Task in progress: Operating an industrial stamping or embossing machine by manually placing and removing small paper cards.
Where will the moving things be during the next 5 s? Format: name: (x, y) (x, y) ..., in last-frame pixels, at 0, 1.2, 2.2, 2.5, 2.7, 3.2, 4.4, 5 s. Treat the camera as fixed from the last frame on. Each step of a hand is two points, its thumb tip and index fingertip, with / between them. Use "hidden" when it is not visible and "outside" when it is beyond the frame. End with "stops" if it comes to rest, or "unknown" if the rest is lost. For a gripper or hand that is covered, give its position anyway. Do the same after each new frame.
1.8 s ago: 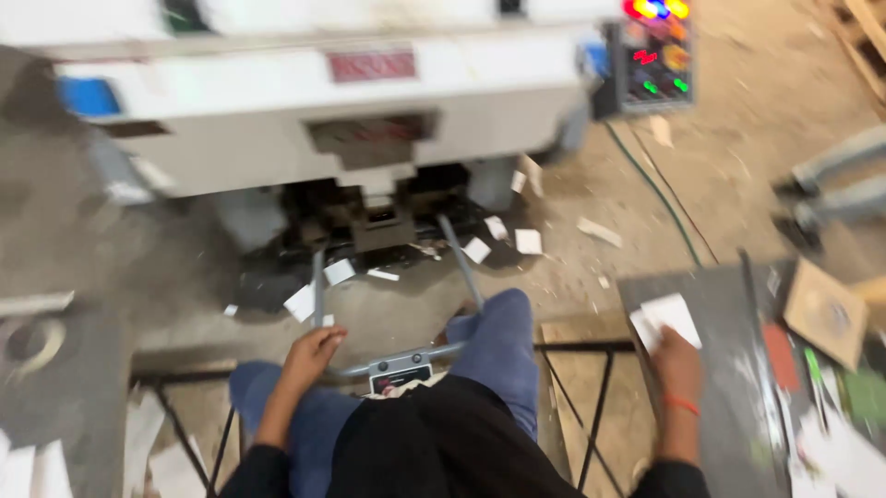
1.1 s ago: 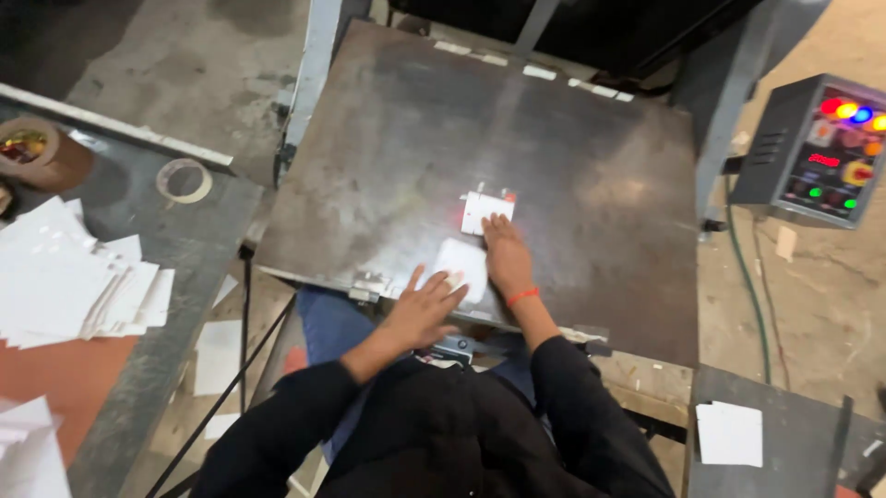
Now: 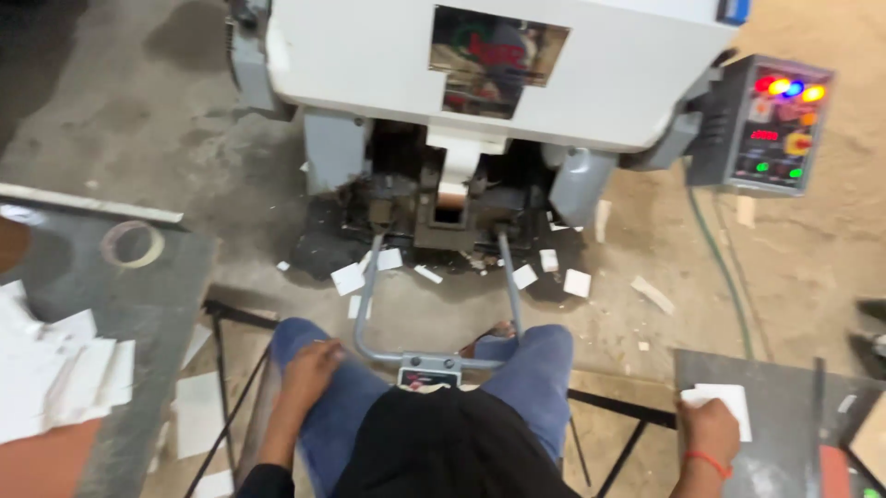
white paper card: hidden (487, 189) (52, 358) hidden hidden hidden hidden hidden
white paper card: (721, 411) (619, 237) hidden hidden hidden hidden (88, 317) hidden
white paper card: hidden (732, 432) (732, 432) (732, 432) (732, 432) (738, 433) (460, 149) hidden
left hand: (336, 357)/(334, 345) (502, 222)/(502, 201) (116, 368)/(83, 355) (66, 370)/(29, 365) (183, 347)/(174, 344) (419, 340)/(420, 330) (120, 350)/(122, 323) (168, 375)/(156, 366)
right hand: (684, 396)/(714, 413) (627, 265)/(627, 242) (507, 141)/(507, 135) (677, 360)/(687, 361) (696, 420)/(716, 441) (706, 416)/(716, 416) (462, 160)/(468, 147) (658, 339)/(666, 329)

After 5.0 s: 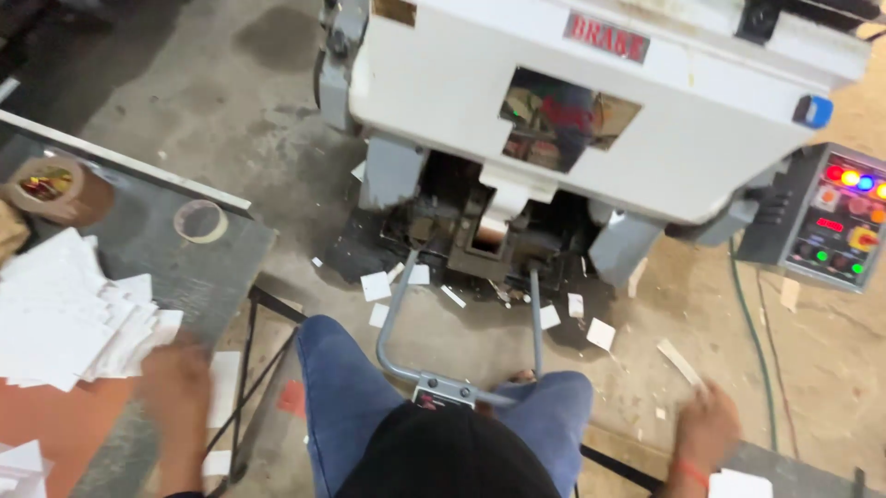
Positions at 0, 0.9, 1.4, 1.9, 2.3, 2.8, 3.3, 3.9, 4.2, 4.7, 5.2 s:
white paper card: hidden hidden (531, 272) (124, 313) hidden hidden hidden hidden hidden hidden hidden
white paper card: (743, 486) (766, 490) (542, 254) (521, 175) hidden hidden hidden (545, 240) (445, 310) (117, 316) hidden
white paper card: hidden hidden (767, 484) (767, 484) (767, 484) (758, 496) (762, 487) (590, 262) (526, 224) hidden hidden
left hand: (205, 361)/(195, 351) (466, 340)/(470, 332) (520, 331)/(520, 279) (131, 326)/(132, 302) (176, 360)/(166, 347) (438, 353)/(440, 341) (434, 336)/(436, 330) (532, 293)/(531, 253) (419, 333)/(431, 316) (127, 349)/(115, 334) (368, 358)/(369, 349)
right hand: (687, 390)/(696, 381) outside/(785, 493) (546, 277)/(541, 256) (508, 193)/(523, 166) (570, 276)/(571, 272) (720, 491)/outside (729, 492)/(741, 495) (585, 298)/(577, 269) (526, 249)/(509, 226) (560, 134)/(570, 107) (708, 469)/(739, 493)

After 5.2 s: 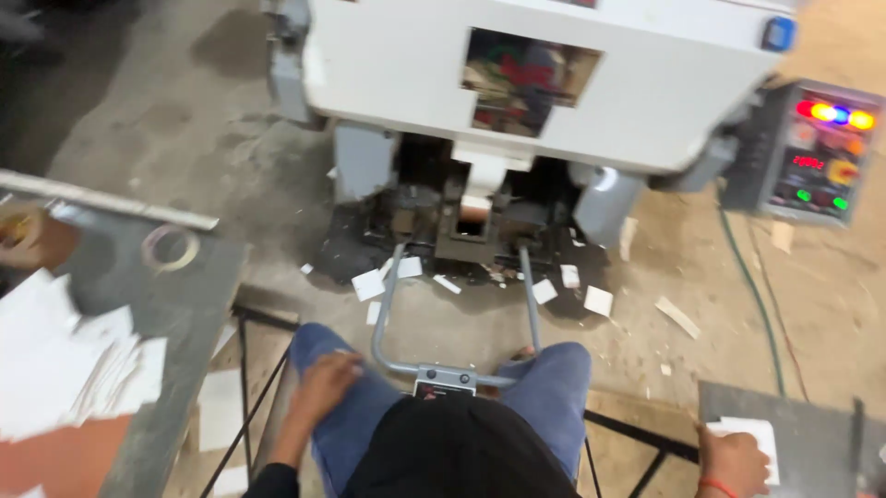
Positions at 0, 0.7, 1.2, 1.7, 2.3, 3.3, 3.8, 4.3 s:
white paper card: hidden hidden (479, 219) (350, 302) (27, 433) hidden hidden hidden
white paper card: (749, 445) (747, 457) (615, 261) (467, 197) hidden hidden (509, 232) (212, 329)
white paper card: hidden hidden (736, 419) (736, 419) (736, 419) (753, 433) (574, 251) (477, 196)
left hand: (346, 365)/(347, 356) (412, 340)/(413, 332) (483, 247)/(476, 225) (328, 324)/(337, 307) (79, 454)/(45, 449) (434, 360)/(435, 351) (509, 278)/(502, 240) (216, 357)/(220, 338)
right hand: (695, 416)/(727, 434) (764, 458)/(767, 462) (644, 293)/(643, 268) (492, 212)/(474, 198) (546, 192)/(542, 184) (727, 440)/(738, 432) (577, 278)/(576, 254) (474, 209)/(476, 187)

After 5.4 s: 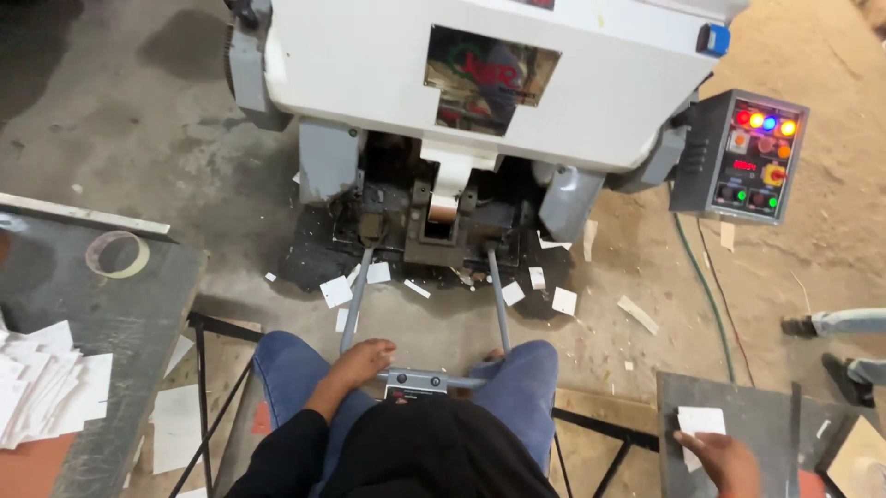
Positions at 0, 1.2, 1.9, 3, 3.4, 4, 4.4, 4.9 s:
white paper card: hidden (386, 305) outside hidden hidden hidden hidden hidden
white paper card: (702, 432) (436, 217) hidden hidden (449, 190) (298, 331) outside hidden
white paper card: hidden (679, 411) (679, 411) (700, 424) (718, 332) (431, 179) hidden hidden
left hand: (390, 361)/(391, 350) (385, 339)/(392, 315) (9, 426)/outside (381, 349)/(381, 340) (438, 287)/(441, 285) (276, 334)/(283, 321) outside (56, 402)/(12, 439)
right hand: (680, 435)/(693, 438) (445, 240)/(433, 224) (455, 201)/(459, 199) (689, 426)/(703, 424) (703, 358)/(704, 338) (442, 202)/(430, 181) (468, 113)/(470, 100) (676, 421)/(699, 440)

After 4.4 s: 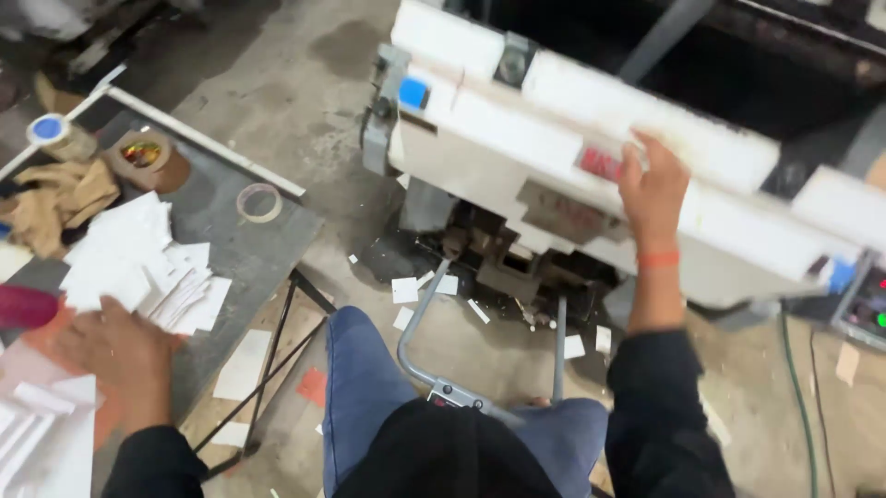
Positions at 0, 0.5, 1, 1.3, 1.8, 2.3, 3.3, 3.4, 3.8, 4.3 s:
white paper card: hidden hidden hidden (622, 139) (520, 299) (165, 274) hidden hidden hidden hidden
white paper card: outside outside outside outside (551, 268) (578, 180) hidden hidden hidden (552, 289)
white paper card: hidden hidden hidden outside outside outside outside outside outside (573, 272)
left hand: (136, 322)/(119, 308) (190, 309)/(152, 328) (473, 374)/(472, 369) (536, 345)/(541, 343) (514, 366)/(521, 314) (180, 293)/(172, 281) (452, 368)/(452, 359) (452, 360)/(452, 353) (477, 336)/(485, 341) (540, 337)/(544, 281)
right hand: (614, 155)/(618, 143) outside outside outside (548, 291)/(542, 268) (556, 192)/(571, 174) outside outside outside (577, 298)/(571, 275)

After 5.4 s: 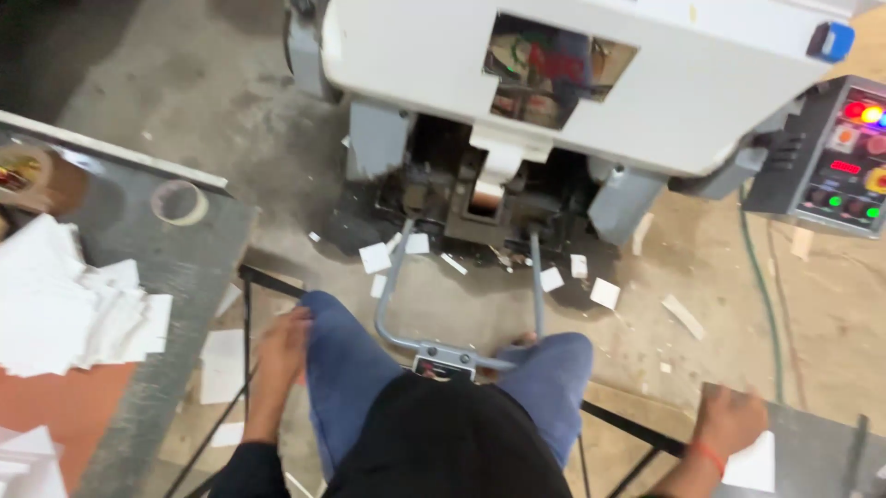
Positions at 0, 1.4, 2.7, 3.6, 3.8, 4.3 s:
white paper card: (752, 463) (620, 248) hidden (553, 92) (553, 92) (366, 268)
white paper card: hidden (772, 441) (797, 437) (810, 424) (707, 271) (516, 181)
left hand: (307, 335)/(302, 325) (524, 261)/(522, 243) (412, 351)/(414, 333) (471, 299)/(484, 299) (535, 249)/(537, 242) (353, 296)/(365, 282)
right hand: (715, 384)/(736, 392) (623, 289)/(629, 264) (756, 426)/(768, 430) (794, 448)/(792, 435) (711, 312)/(714, 291) (518, 204)/(511, 189)

